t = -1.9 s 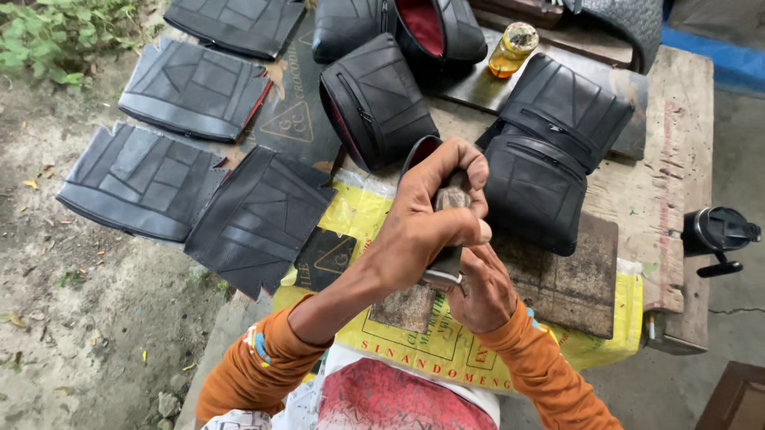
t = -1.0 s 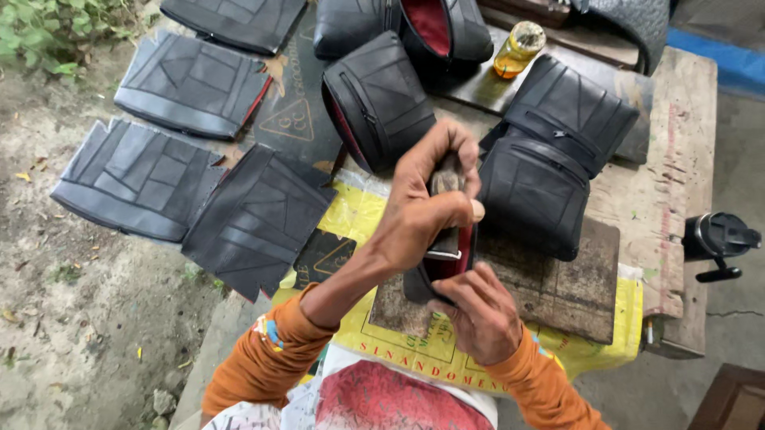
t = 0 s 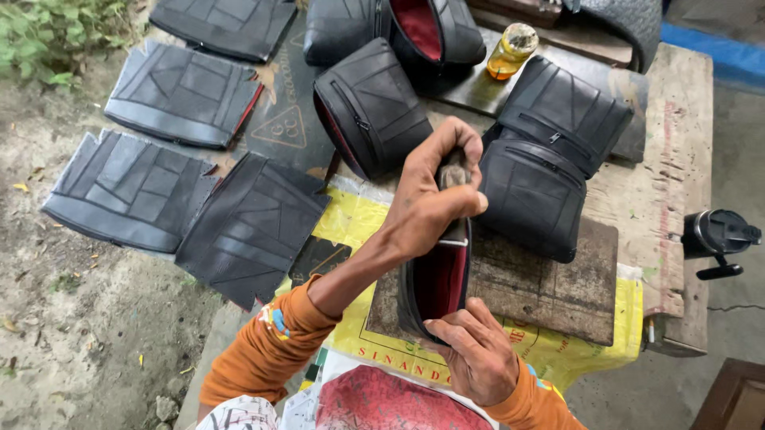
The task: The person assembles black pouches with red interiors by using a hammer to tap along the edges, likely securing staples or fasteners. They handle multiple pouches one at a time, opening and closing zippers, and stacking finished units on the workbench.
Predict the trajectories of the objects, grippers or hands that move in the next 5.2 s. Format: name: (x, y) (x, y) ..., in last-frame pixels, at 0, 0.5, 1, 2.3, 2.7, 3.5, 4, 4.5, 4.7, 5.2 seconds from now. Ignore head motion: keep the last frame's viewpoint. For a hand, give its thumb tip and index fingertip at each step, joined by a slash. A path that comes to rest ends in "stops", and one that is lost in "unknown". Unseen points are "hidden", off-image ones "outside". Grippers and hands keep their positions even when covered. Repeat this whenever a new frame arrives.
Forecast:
metal hammer: (453, 195) (412, 218) (131, 286) (354, 232) (350, 237) (351, 242) (356, 239) (338, 250) (362, 278) (371, 292)
black pouch with red lining: (435, 269) (438, 265) (453, 88) (402, 69) stops
black pouch with red lining: (564, 111) (564, 111) (564, 111) (587, 133) (666, 87) outside outside (585, 181) (485, 225) (452, 234)
black pouch with red lining: hidden hidden hidden hidden (615, 140) (720, 49) (573, 108) (524, 117) stops
black pouch with red lining: (533, 198) (533, 198) (533, 198) (524, 210) (552, 194) stops
left hand: (477, 203)/(469, 166) (445, 220)/(431, 179) (55, 334)/(42, 278) (336, 210)/(332, 187) (331, 217)/(328, 190) (336, 220)/(334, 194) (344, 219)/(343, 194) (325, 227)/(325, 202) (358, 235)/(377, 202) (374, 252)/(402, 216)
right hand: (427, 343)/(432, 321) (428, 343)/(431, 316) (476, 175)/(468, 162) (649, 113)/(641, 111) (759, 54)/outside outside outside (612, 154)/(575, 155) (562, 207)/(525, 204) (538, 225)/(511, 215)

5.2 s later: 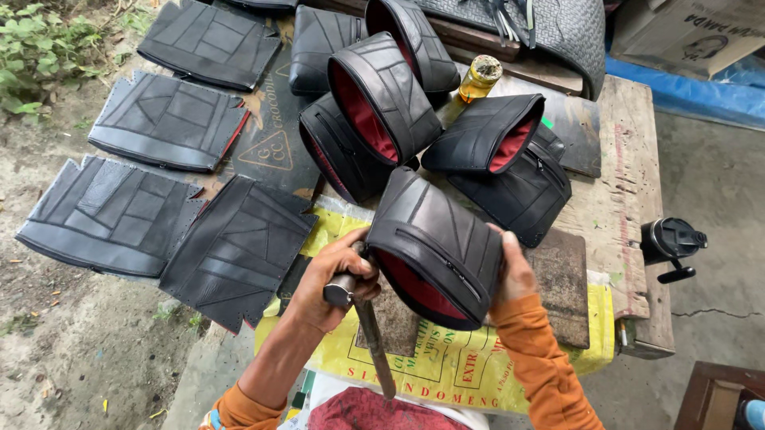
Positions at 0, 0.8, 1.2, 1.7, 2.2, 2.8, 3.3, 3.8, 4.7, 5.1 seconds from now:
metal hammer: (359, 305) (348, 297) (257, 264) (394, 235) (427, 195) (440, 213) (434, 216) (420, 211) (430, 237) (431, 249)
black pouch with red lining: (433, 247) (423, 254) (423, 264) (422, 279) (416, 278) (420, 280) (410, 282) (407, 270) (394, 195) (400, 204)
left hand: (360, 265)/(385, 231) (352, 277)/(380, 236) (244, 257)/(288, 185) (438, 237)/(435, 168) (453, 208)/(448, 168) (465, 218)/(460, 182) (457, 222)/(452, 188) (446, 220)/(439, 188) (453, 247)/(450, 214) (452, 255)/(449, 221)
right hand: (510, 237)/(485, 230) (456, 321)/(442, 316) (446, 322)/(454, 315) (405, 347)/(405, 333) (421, 343)/(408, 332) (421, 325)/(417, 313) (419, 307)/(410, 303) (406, 302)/(416, 282) (406, 298)/(417, 270) (424, 294)/(426, 273)

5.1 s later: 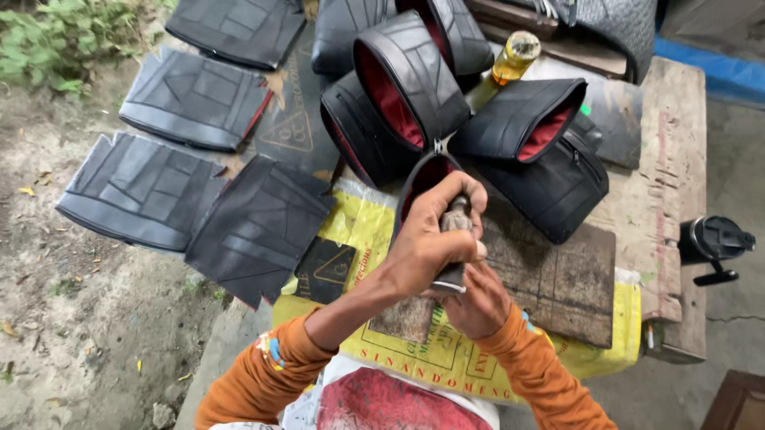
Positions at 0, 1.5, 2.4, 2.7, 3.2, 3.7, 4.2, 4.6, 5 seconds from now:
metal hammer: (454, 236) (449, 199) (457, 202) (457, 197) (380, 224) (269, 288) (297, 274) (314, 280) (155, 250)
black pouch with red lining: (423, 189) (433, 262) (433, 273) (430, 277) (436, 275) outside (476, 40) stops
black pouch with red lining: (524, 121) (524, 121) (524, 121) (524, 121) (524, 121) (524, 121) (524, 121) (566, 109) (427, 248)
left hand: (477, 244)/(475, 209) (476, 208)/(473, 171) (480, 213)/(474, 178) (485, 206)/(479, 169) (411, 241)/(398, 191) (224, 288)/(244, 244) (270, 263)/(288, 234) (293, 269)/(306, 233) (126, 335)/(150, 221)
right hand: (444, 281)/(447, 261) (432, 317)/(435, 303) (424, 357)/(434, 340) (424, 361)/(433, 342) (429, 345)/(437, 325) (472, 84)/(479, 66) (553, 145)/(567, 130) (575, 133)/(581, 143) (430, 324)/(442, 306)

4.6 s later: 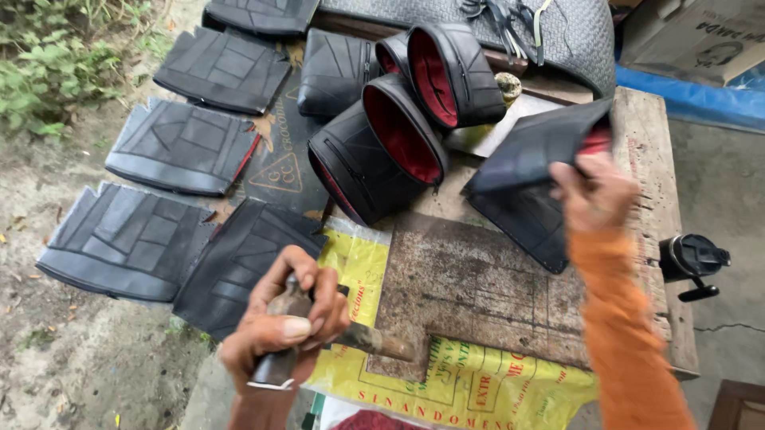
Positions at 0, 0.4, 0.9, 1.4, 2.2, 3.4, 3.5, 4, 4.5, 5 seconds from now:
metal hammer: (313, 331) (169, 344) (406, 241) (433, 224) (443, 243) (450, 273) (454, 278) (449, 276) (456, 261) (458, 246)
black pouch with red lining: (544, 149) (423, 289) (421, 314) (427, 304) (428, 307) (432, 211) (426, 215) (428, 209) (426, 292) (433, 320)
left hand: (292, 322)/(302, 282) outside/(163, 314) (439, 244)/(424, 201) (458, 233)/(449, 197) (468, 245)/(458, 215) (477, 274)/(469, 246) (477, 284)/(470, 255) (475, 284)/(467, 255) (481, 267)/(473, 235) (482, 252)/(473, 222)
right hand: (553, 168)/(560, 177) (429, 362)/(440, 343) (424, 378)/(432, 350) (433, 363)/(433, 338) (436, 337)/(439, 316) (426, 328)/(443, 310) (432, 329)/(452, 315) (434, 318)/(440, 296) (426, 339)/(442, 319) (431, 363)/(444, 348)

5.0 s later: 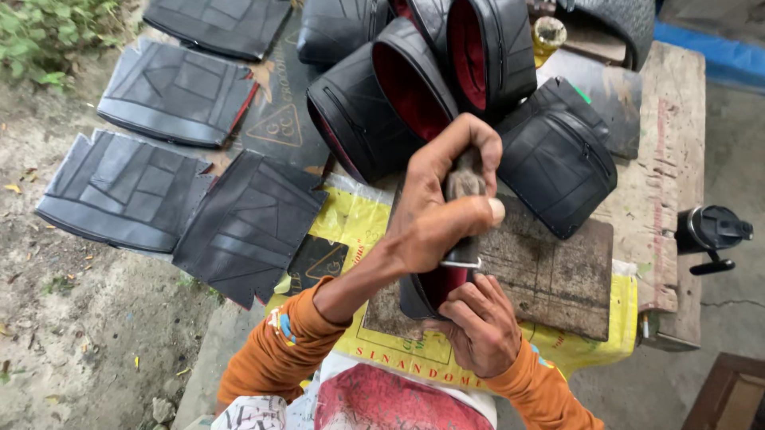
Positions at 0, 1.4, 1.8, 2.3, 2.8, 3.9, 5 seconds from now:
metal hammer: (464, 203) (458, 209) (343, 232) (256, 280) (287, 273) (293, 276) (469, 190)
black pouch with red lining: (433, 281) (432, 283) (438, 251) outside (438, 24) stops
black pouch with red lining: (553, 173) (553, 173) (553, 173) (553, 173) (553, 173) (542, 200) (424, 275)
left hand: (489, 209)/(482, 177) (480, 217)/(469, 188) (355, 224)/(359, 203) (214, 285)/(221, 235) (247, 269)/(257, 229) (269, 267)/(274, 221) (492, 203)/(481, 167)
right hand: (429, 323)/(443, 310) (426, 322)/(440, 305) (432, 312)/(443, 292) (488, 57)/(503, 37) (587, 89)/(588, 77) (530, 244)/(557, 233) (434, 323)/(423, 302)

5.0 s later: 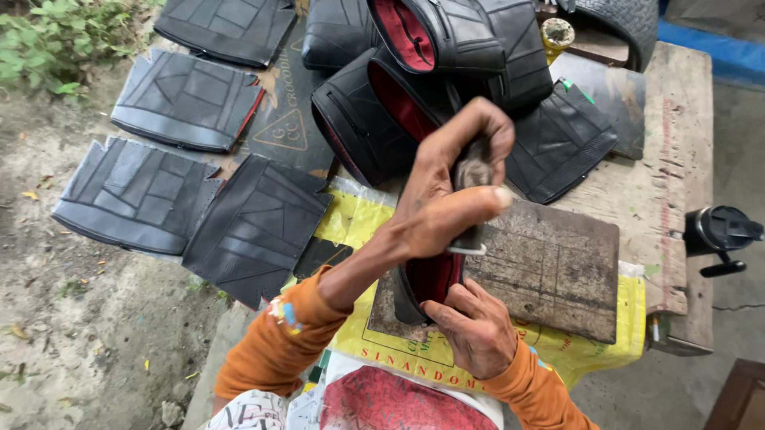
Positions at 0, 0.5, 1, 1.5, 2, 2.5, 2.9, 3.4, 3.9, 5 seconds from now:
metal hammer: (471, 191) (469, 190) (453, 197) (454, 195) (443, 208) (444, 227) (438, 225) (448, 220) (456, 209) (454, 210)
black pouch with red lining: (428, 277) (429, 268) (429, 269) (429, 264) (408, 190) (418, 177) (417, 175) (414, 182) (430, 286) (434, 291)
left hand: (494, 204)/(483, 169) (495, 197)/(490, 163) (484, 204)/(474, 168) (477, 202)/(467, 170) (469, 207)/(459, 178) (470, 217)/(460, 190) (468, 225)/(461, 195) (476, 218)/(468, 185) stops
right hand: (439, 325)/(428, 304) (442, 320)/(427, 303) (438, 318)/(430, 299) (437, 291)/(437, 275) (427, 283)/(433, 258) (429, 285)/(439, 265) (434, 284)/(442, 265) (425, 294)/(433, 272) (437, 324)/(439, 305) (426, 355)/(437, 337)

